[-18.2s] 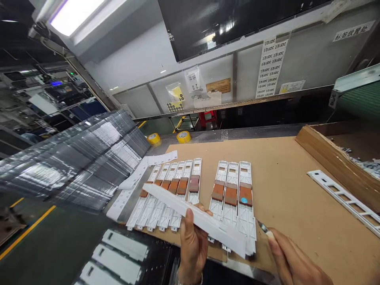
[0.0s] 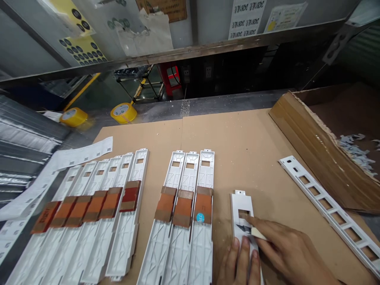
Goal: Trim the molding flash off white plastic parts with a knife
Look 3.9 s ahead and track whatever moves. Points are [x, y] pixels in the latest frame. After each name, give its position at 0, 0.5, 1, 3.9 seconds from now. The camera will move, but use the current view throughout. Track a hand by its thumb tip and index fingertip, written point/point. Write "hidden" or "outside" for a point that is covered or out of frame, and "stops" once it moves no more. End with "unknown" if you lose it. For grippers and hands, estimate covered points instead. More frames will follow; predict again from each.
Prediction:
white ribbed plastic part: [246, 257] outside [251, 284] outside
left hand: [251, 268]/[256, 254] outside outside/[239, 246] outside

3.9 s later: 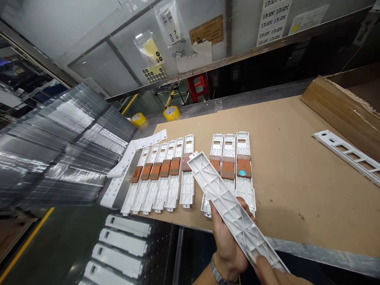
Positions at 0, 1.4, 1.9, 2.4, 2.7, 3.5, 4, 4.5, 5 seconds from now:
white ribbed plastic part: [236, 218] [215, 210] [171, 228] [197, 197] [205, 187] [205, 188] [208, 193] [213, 203] [218, 195]
reddish-brown weight block: [215, 165] [215, 165] [215, 165] [215, 165] [216, 166] [218, 146] [209, 191] [218, 207] [216, 202]
left hand: [215, 196]/[242, 206] [190, 199]/[211, 193] [159, 219]/[175, 204] unknown

